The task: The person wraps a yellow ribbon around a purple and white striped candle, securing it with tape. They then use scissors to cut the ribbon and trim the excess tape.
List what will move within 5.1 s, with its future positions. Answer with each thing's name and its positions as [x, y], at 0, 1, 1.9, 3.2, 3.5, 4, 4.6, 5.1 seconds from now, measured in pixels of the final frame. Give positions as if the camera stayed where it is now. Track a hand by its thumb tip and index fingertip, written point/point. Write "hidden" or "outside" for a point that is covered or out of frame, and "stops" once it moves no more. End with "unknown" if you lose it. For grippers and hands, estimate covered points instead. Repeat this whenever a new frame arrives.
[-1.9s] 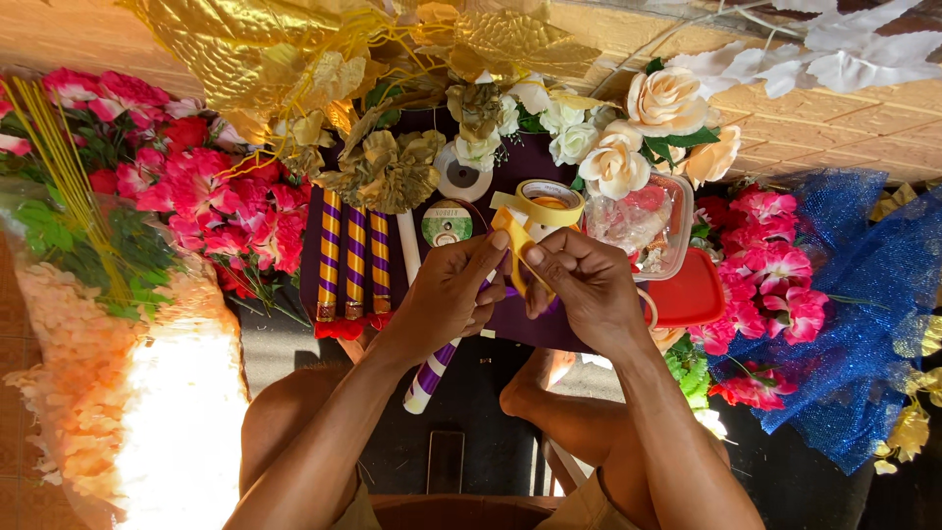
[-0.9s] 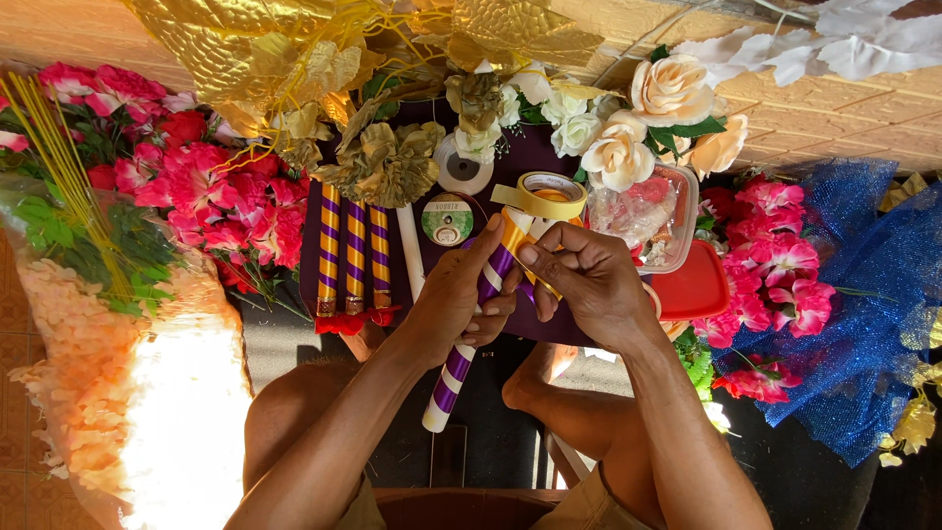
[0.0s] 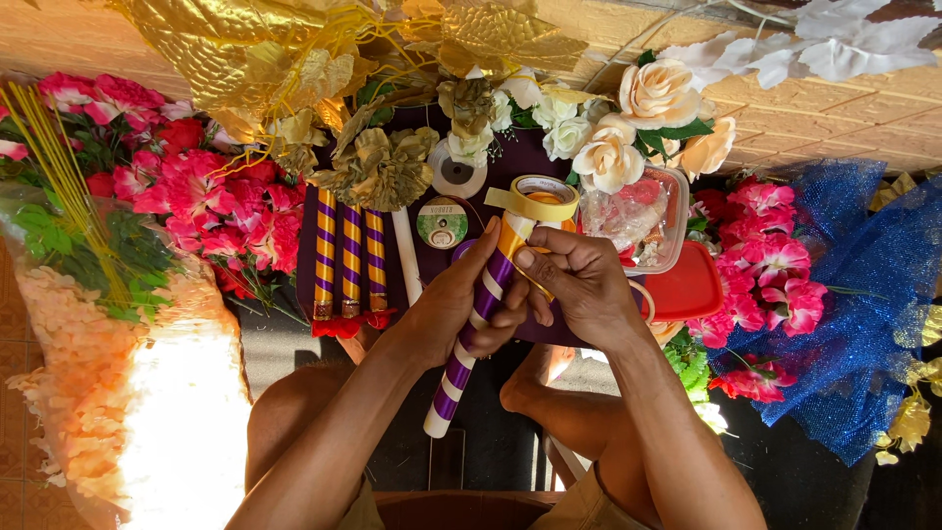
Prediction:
purple and white striped candle: [478, 324] [482, 307] [484, 317] [487, 300] [487, 303] [485, 305] [483, 290] [482, 288]
left hand: [489, 220]/[518, 303] [476, 222]/[501, 284] [478, 220]/[499, 295] [475, 219]/[501, 287] [479, 219]/[499, 291] [477, 219]/[503, 295] [492, 223]/[508, 286] [478, 235]/[501, 272]

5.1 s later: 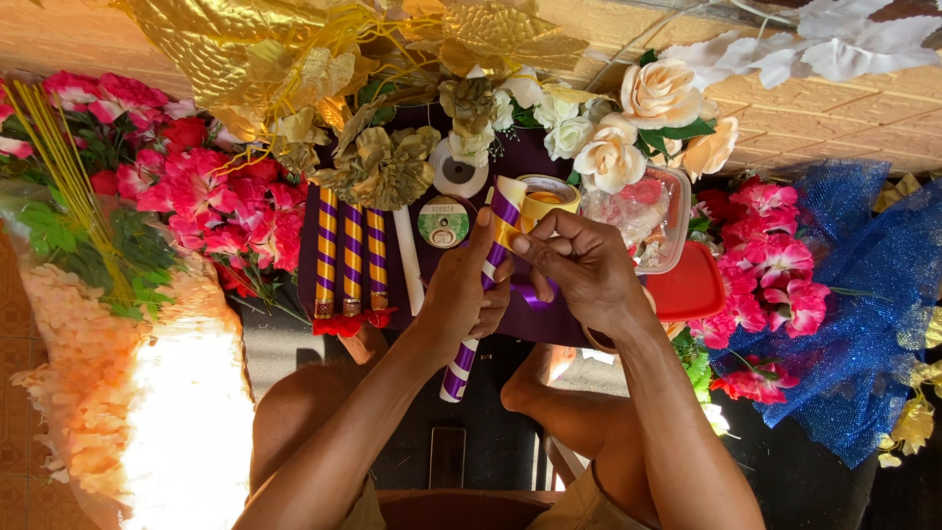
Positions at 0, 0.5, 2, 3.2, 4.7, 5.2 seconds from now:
purple and white striped candle: [483, 286] [483, 292] [485, 276] [494, 275] [489, 261] [493, 266]
left hand: [479, 232]/[502, 270] [473, 217]/[498, 283] [479, 228]/[501, 264] [485, 206]/[510, 273] [477, 206]/[498, 267] [475, 204]/[503, 270]

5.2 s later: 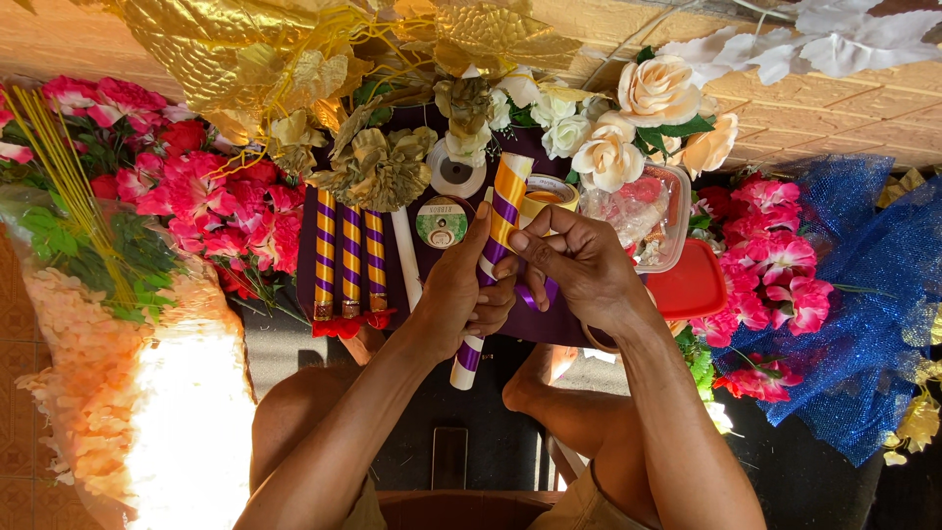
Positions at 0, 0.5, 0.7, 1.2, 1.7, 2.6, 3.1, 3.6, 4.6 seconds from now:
purple and white striped candle: [490, 268] [492, 272] [493, 269] [492, 251] [487, 252] [490, 263] [503, 245] [501, 242] [503, 251]
left hand: [472, 206]/[501, 272] [479, 213]/[499, 285] [484, 207]/[509, 283] [487, 212]/[500, 276] [470, 210]/[496, 265] [475, 205]/[503, 284] [489, 210]/[525, 279] [488, 214]/[513, 267] [484, 212]/[506, 276]
right hand: [512, 240]/[515, 255] [514, 247]/[495, 244] [513, 244]/[497, 243] [508, 236]/[510, 243] [519, 233]/[524, 260] [515, 242]/[501, 235] [522, 236]/[512, 230] [519, 230]/[521, 243] [513, 236]/[503, 243]

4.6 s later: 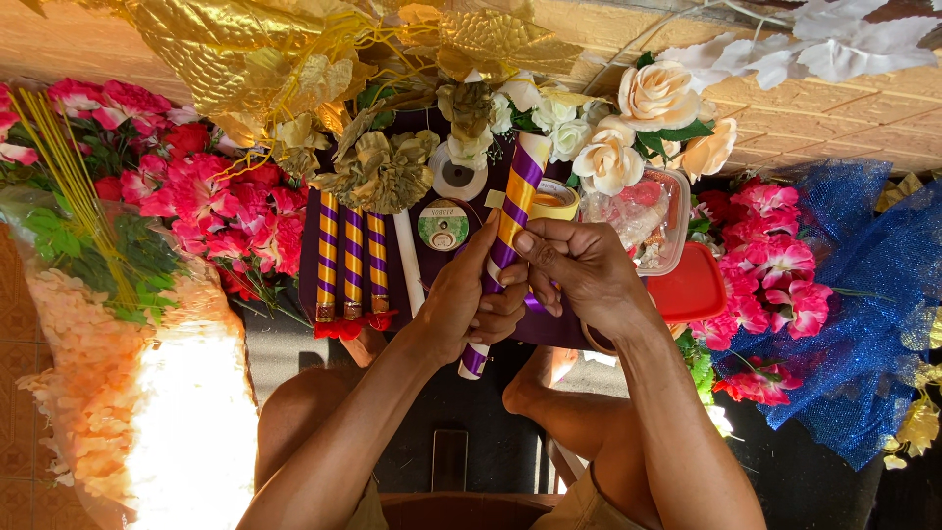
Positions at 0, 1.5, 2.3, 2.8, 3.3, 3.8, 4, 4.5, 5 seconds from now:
purple and white striped candle: [503, 253] [500, 245] [512, 234] [509, 234] [508, 236] [510, 239] [514, 232] [506, 226] [507, 228]
right hand: [514, 238]/[503, 245] [516, 239]/[519, 252] [520, 229]/[512, 238] [524, 233]/[528, 255] [517, 236]/[524, 256] [515, 241]/[505, 252] [521, 235]/[513, 244] [518, 235]/[521, 251] [515, 235]/[521, 253]

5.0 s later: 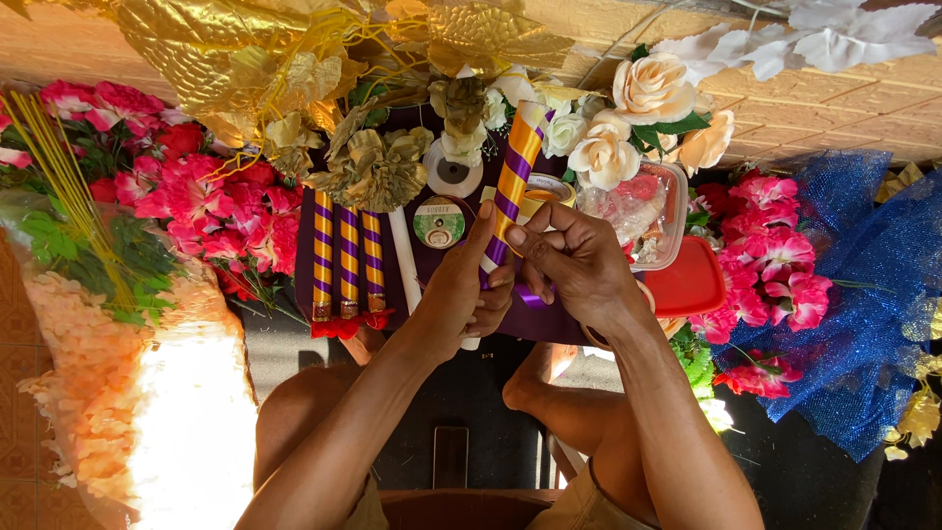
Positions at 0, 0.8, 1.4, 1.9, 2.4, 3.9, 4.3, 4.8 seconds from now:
purple and white striped candle: [502, 225] [514, 224] [500, 218] [497, 215] [499, 218] [500, 203] [502, 203] [508, 213]
left hand: [476, 214]/[494, 283] [502, 218]/[516, 288] [475, 211]/[495, 278] [473, 202]/[491, 279] [471, 199]/[488, 281] [476, 203]/[499, 272] [477, 201]/[495, 274] [479, 208]/[494, 284]
right hand: [509, 233]/[516, 251] [515, 232]/[509, 243] [511, 232]/[516, 255] [516, 237]/[522, 265] [506, 239]/[499, 245] [513, 233]/[517, 257] [512, 235]/[514, 256] [516, 241]/[498, 245]

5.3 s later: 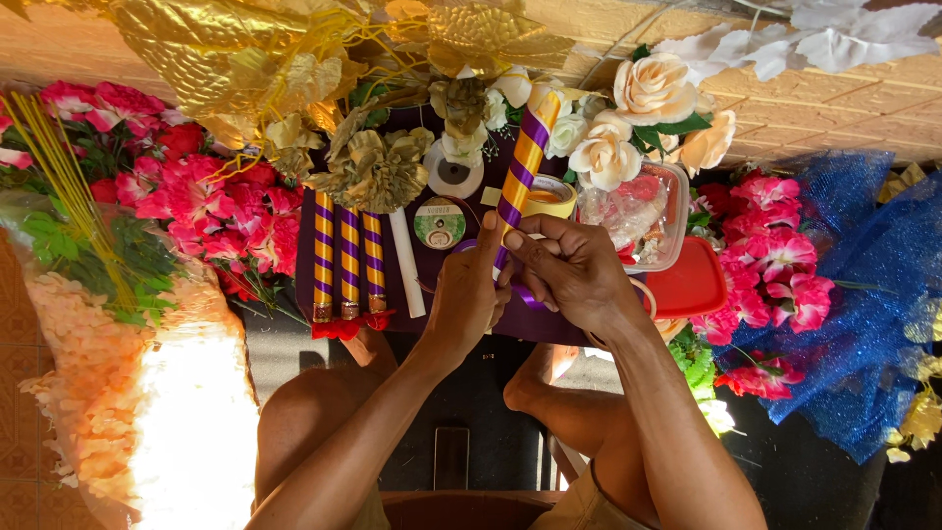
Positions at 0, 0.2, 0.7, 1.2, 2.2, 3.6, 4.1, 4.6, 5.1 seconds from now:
purple and white striped candle: [509, 211] [500, 203] [504, 201] [512, 205] [498, 177] [511, 187] [505, 181] [511, 191] [517, 194]
left hand: [495, 218]/[511, 284] [485, 216]/[503, 282] [473, 207]/[494, 281] [477, 208]/[497, 290] [468, 204]/[494, 271] [481, 208]/[498, 282] [481, 208]/[498, 274] [485, 204]/[503, 276] [483, 205]/[497, 282]
right hand: [510, 240]/[500, 242] [509, 239]/[508, 249] [512, 241]/[514, 260] [517, 246]/[504, 247] [520, 236]/[526, 256] [518, 246]/[528, 261] [514, 241]/[522, 258] [514, 240]/[522, 256] [510, 245]/[498, 247]

